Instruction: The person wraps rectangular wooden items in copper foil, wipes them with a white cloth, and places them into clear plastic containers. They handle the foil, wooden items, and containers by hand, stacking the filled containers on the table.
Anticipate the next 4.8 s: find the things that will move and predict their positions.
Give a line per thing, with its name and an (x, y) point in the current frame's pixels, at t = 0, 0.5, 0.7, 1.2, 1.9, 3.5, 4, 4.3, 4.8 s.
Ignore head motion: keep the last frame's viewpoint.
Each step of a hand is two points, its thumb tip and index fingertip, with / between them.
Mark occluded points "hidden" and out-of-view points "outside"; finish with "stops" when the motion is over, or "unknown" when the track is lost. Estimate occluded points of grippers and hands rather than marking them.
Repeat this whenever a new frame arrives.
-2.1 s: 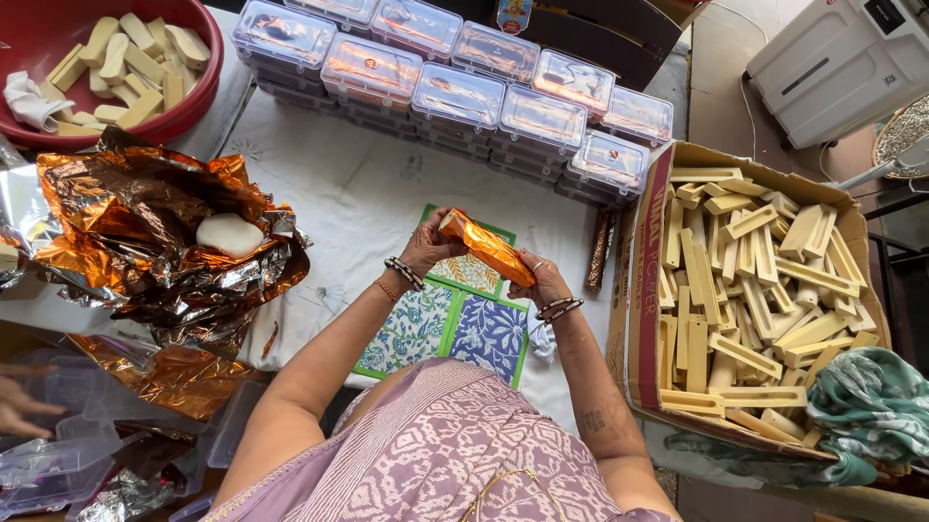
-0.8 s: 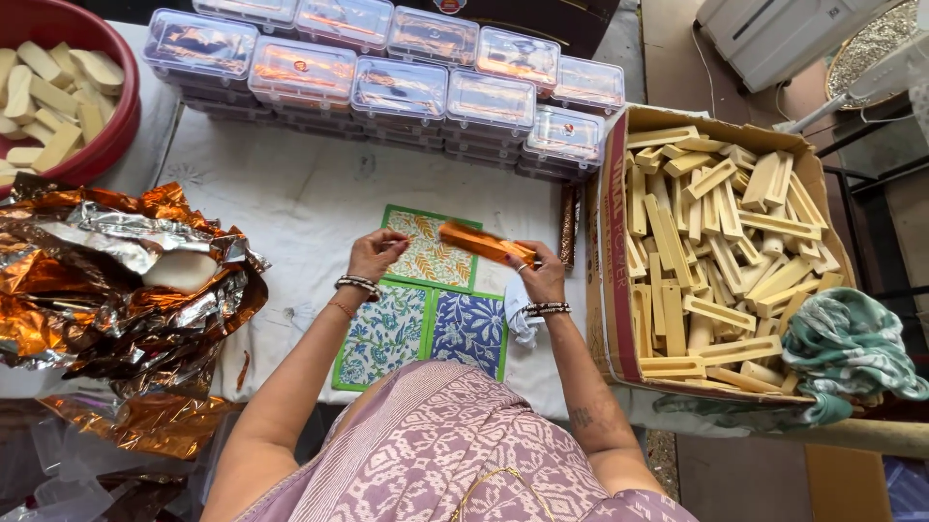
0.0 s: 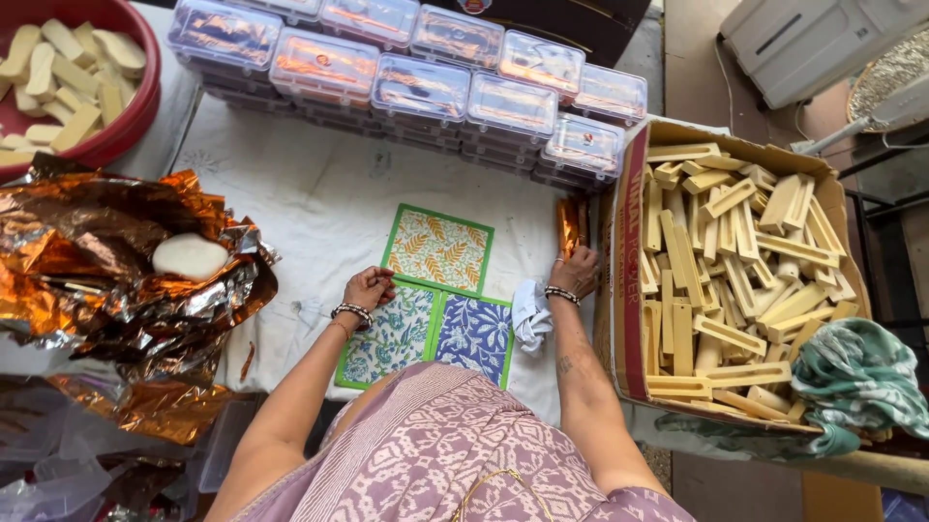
orange foil-wrapped block: (569, 229) (565, 224) (546, 230) stops
white wiping cloth: (530, 316) (530, 316) (530, 316) (519, 305) (539, 313) (539, 313) (539, 313) (539, 313) (517, 300)
left hand: (388, 278)/(395, 274) (389, 286)/(393, 279) (352, 349)/(351, 354) (243, 415)/(234, 412) (177, 425)/(147, 435) unknown
right hand: (559, 252)/(575, 251) (544, 251)/(560, 246) (514, 276)/(525, 266) (509, 290)/(520, 278) (473, 331)/(486, 300) (484, 333)/(496, 307) (482, 326)/(494, 300) (479, 322)/(492, 297) (505, 326)/(513, 304)

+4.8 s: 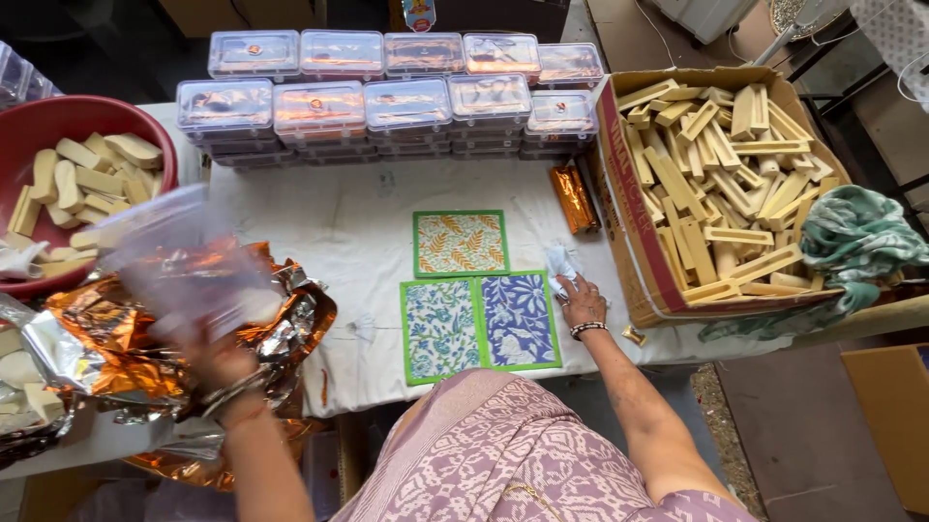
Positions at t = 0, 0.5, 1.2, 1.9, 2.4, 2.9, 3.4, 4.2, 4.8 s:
white wiping cloth: (562, 271) (479, 230) (503, 211) (556, 252) (550, 255) (498, 211) (480, 223) (544, 263) (541, 223)
clear plastic hinged container: (181, 264) (496, 207) (498, 196) (524, 224) (499, 224) (530, 223) (476, 216) (488, 247) (508, 269)
left hand: (180, 322)/(138, 319) (467, 243)/(462, 236) (476, 223)/(467, 214) (552, 272)/(551, 234) (482, 254)/(467, 237) (479, 239)/(475, 227) (439, 218)/(436, 205) (442, 230)/(445, 225) (470, 238)/(473, 236)
right hand: (558, 298)/(559, 276) (487, 263)/(489, 237) (499, 267)/(490, 239) (556, 222)/(536, 218) (544, 234)/(530, 233) (499, 258)/(492, 233) (474, 263)/(464, 233) (564, 233)/(536, 222) (578, 224)/(544, 219)

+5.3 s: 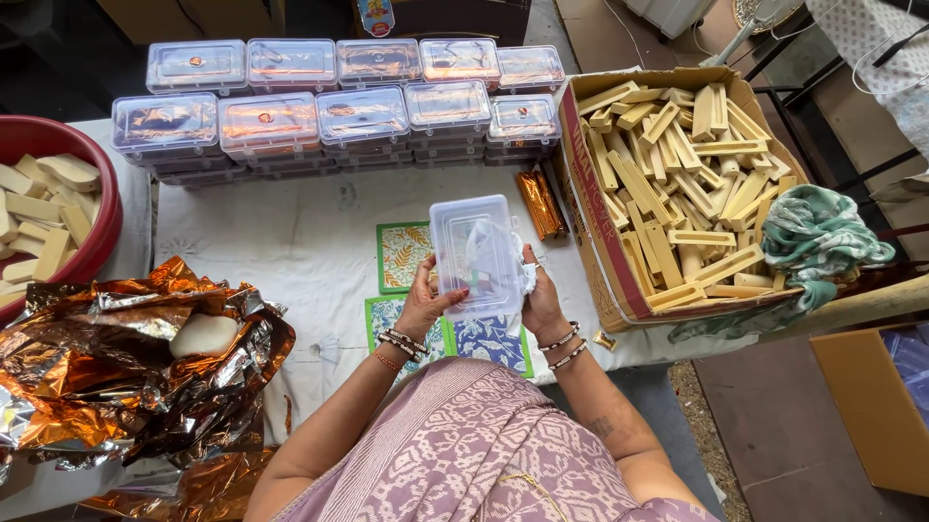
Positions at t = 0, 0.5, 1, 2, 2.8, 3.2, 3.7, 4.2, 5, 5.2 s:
white wiping cloth: (508, 268) (486, 292) (517, 267) (517, 267) (539, 274) (523, 267) (560, 280) stops
clear plastic hinged container: (475, 255) (445, 235) (446, 257) (447, 287) (411, 274) stops
left hand: (462, 285)/(445, 261) (454, 273)/(438, 248) (439, 281)/(427, 254) (425, 279)/(412, 271) (383, 255)/(365, 249) (353, 281)/(322, 271) (368, 306)/(347, 297) (361, 314)/(351, 304) stops
right hand: (530, 248)/(494, 244) (493, 272)/(482, 257) (487, 279)/(481, 280) (479, 277)/(468, 294) (565, 300)/(561, 293) (517, 298)/(513, 284) (561, 241)/(563, 225) (543, 223)/(553, 215) (544, 218)/(557, 208) (547, 221)/(556, 209)

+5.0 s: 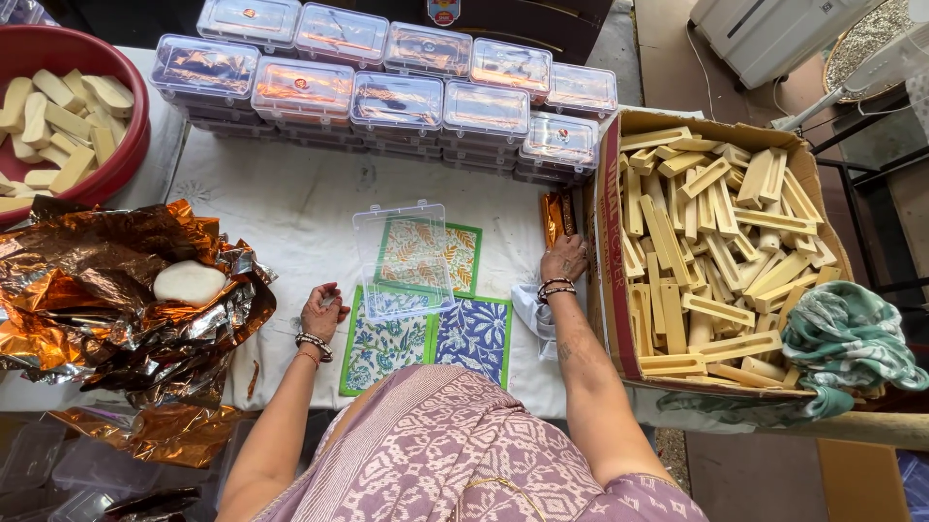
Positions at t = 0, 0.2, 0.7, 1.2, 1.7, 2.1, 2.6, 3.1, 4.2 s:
orange foil-wrapped block: (553, 220) (554, 221) (552, 221) (544, 244) (491, 270) (448, 298) (422, 295) (410, 302) (402, 313)
clear plastic hinged container: (404, 267) (404, 267) (404, 267) (404, 267) (404, 267) (404, 267) (404, 267) (411, 277) (414, 285)
left hand: (341, 297)/(337, 285) (342, 297)/(337, 284) (340, 296)/(337, 284) (335, 290)/(333, 280) (396, 274)/(391, 238) (411, 295)/(421, 273) (381, 297)/(372, 279) (377, 316)/(369, 287) (376, 316)/(371, 288)
right hand: (548, 248)/(564, 241) (551, 252)/(564, 242) (553, 255)/(559, 239) (540, 262)/(553, 255) (526, 289)/(516, 277) (486, 299)/(473, 293) (456, 288)/(454, 280) (442, 290)/(446, 290) (430, 306)/(428, 304)

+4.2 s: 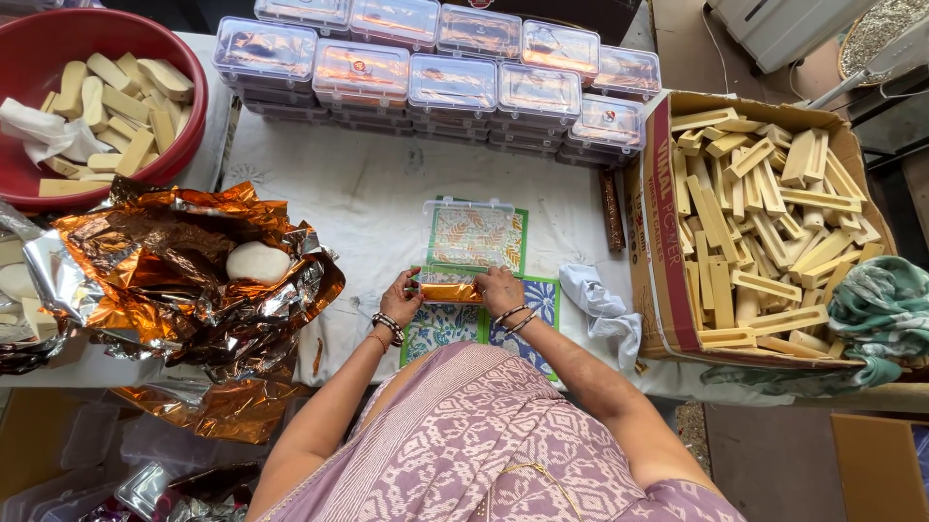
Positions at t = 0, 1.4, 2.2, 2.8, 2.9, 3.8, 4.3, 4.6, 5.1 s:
dark brown foil-wrapped stick: (613, 212) (605, 219) (481, 262) (470, 261) (473, 263) (459, 269) stops
left hand: (424, 295)/(418, 268) (404, 285)/(406, 277) (457, 263)/(463, 233) (438, 263)/(435, 248) (433, 262)/(431, 254) (423, 297)/(418, 273) (425, 296)/(420, 272) (426, 297)/(421, 273) (405, 229)/(402, 217)
right hand: (479, 285)/(476, 283) (598, 233)/(607, 221) (519, 274)/(495, 264) (510, 266)/(507, 251) (512, 265)/(510, 251) (488, 263)/(492, 257) (487, 257)/(491, 259) (488, 269)/(490, 267) (534, 203)/(521, 194)

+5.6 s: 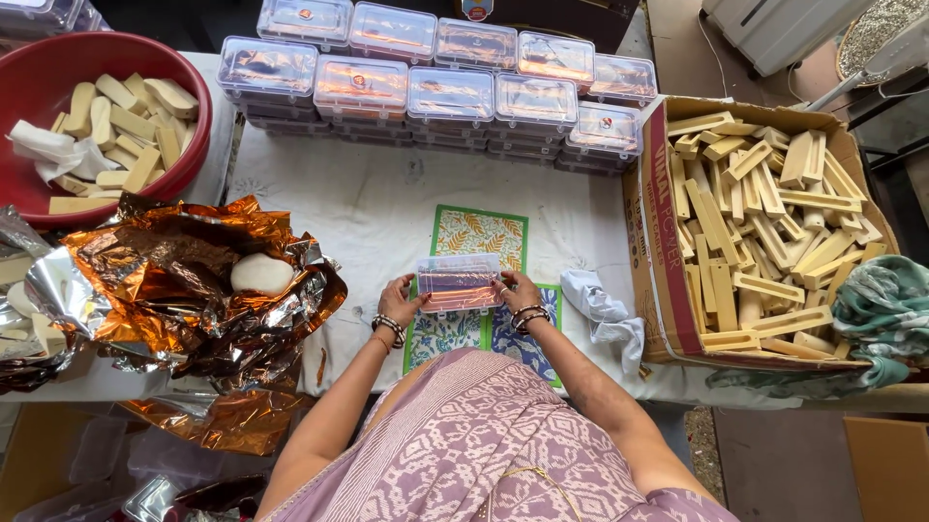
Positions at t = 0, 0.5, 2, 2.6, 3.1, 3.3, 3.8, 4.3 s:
orange foil-wrapped block: (460, 300) (465, 295) (661, 93) (638, 68) (630, 69) stops
dark brown foil-wrapped stick: (459, 283) (462, 276) (663, 73) (640, 52) (632, 54) stops
clear plastic hinged container: (459, 283) (462, 279) (663, 76) (639, 54) (633, 56) stops
left hand: (430, 297)/(412, 274) (441, 286)/(419, 271) (471, 302)/(466, 275) stops
right hand: (494, 282)/(503, 272) (499, 278)/(496, 275) (696, 86)/(698, 90) (675, 51)/(682, 57) (666, 66)/(679, 68) (658, 74)/(661, 83) (648, 80)/(657, 78) (653, 66)/(658, 68)

